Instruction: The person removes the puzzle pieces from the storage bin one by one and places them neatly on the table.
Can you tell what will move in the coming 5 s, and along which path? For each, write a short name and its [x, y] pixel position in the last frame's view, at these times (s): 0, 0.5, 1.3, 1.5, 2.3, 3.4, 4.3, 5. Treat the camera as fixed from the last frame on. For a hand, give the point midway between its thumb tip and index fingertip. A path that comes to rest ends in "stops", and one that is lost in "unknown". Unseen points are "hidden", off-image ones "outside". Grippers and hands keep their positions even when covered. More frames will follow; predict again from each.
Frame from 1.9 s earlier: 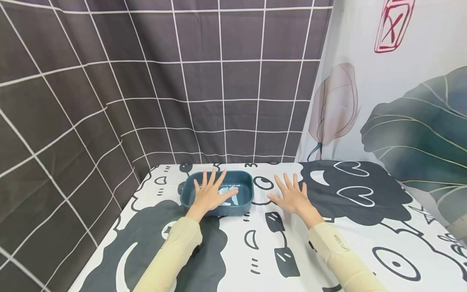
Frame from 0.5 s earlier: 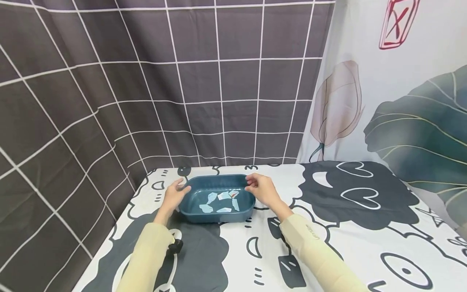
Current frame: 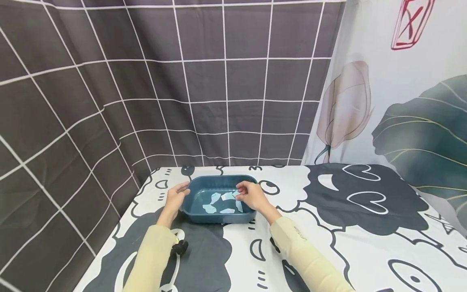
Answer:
light blue puzzle piece: [239, 206] [239, 206] [238, 206] [237, 207] [244, 189] [264, 206] hidden [266, 209]
right hand: [239, 194] [236, 195] [240, 206] [239, 207] [247, 184] [273, 204] [239, 184] [222, 208]

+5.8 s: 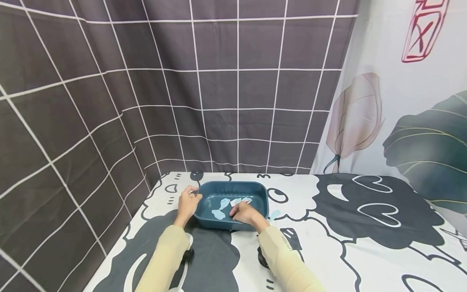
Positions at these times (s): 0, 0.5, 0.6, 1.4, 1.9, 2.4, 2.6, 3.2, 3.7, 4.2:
light blue puzzle piece: hidden hidden hidden [231, 203] [253, 190] [285, 198] [286, 207] [286, 215] stops
right hand: [236, 219] [233, 222] [233, 221] [236, 202] [257, 191] [290, 198] [292, 206] [293, 218] [295, 216] [271, 202]

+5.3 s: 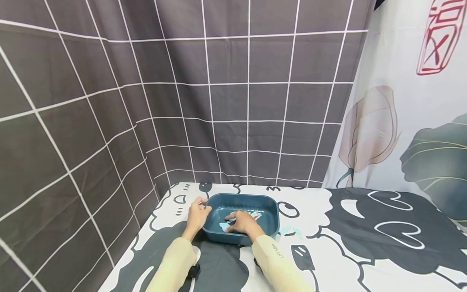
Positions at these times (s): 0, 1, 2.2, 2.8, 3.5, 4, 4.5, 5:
light blue puzzle piece: [225, 226] [229, 222] [306, 219] [312, 234] stops
right hand: [228, 226] [232, 221] [311, 216] [317, 231] [307, 215] [260, 207] [257, 208] [258, 216]

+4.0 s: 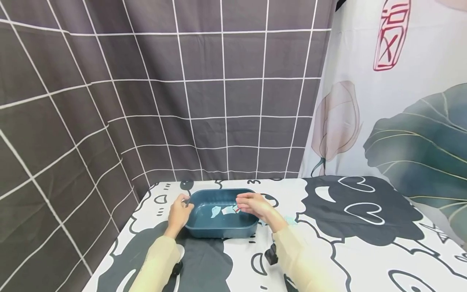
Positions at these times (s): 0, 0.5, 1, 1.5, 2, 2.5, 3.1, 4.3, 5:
light blue puzzle piece with red mark: [237, 208] [237, 208] [237, 209] [235, 209] [229, 208] [234, 202] [278, 202] [304, 218] [305, 220]
right hand: [241, 200] [238, 202] [240, 209] [238, 213] [231, 211] [234, 205] [276, 205] [308, 215] [297, 203]

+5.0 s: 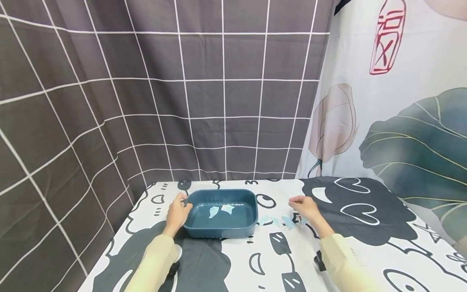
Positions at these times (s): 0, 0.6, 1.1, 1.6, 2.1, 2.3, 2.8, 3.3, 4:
light blue puzzle piece: [228, 208] [228, 208] [226, 208] [227, 210] [228, 212] [229, 206] [261, 202] [288, 206] [315, 223]
right hand: [294, 204] [231, 202] [229, 206] unknown

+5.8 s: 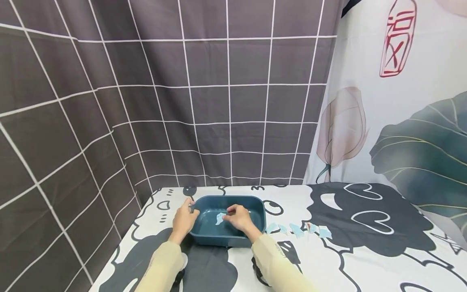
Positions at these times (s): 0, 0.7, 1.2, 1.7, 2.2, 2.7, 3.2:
light blue puzzle piece: [220, 218] [218, 220] [217, 223] [219, 221] [224, 207] [265, 199] [315, 211]
right hand: [228, 215] [223, 220] [220, 224] [223, 222] [230, 209] [269, 199] [320, 210]

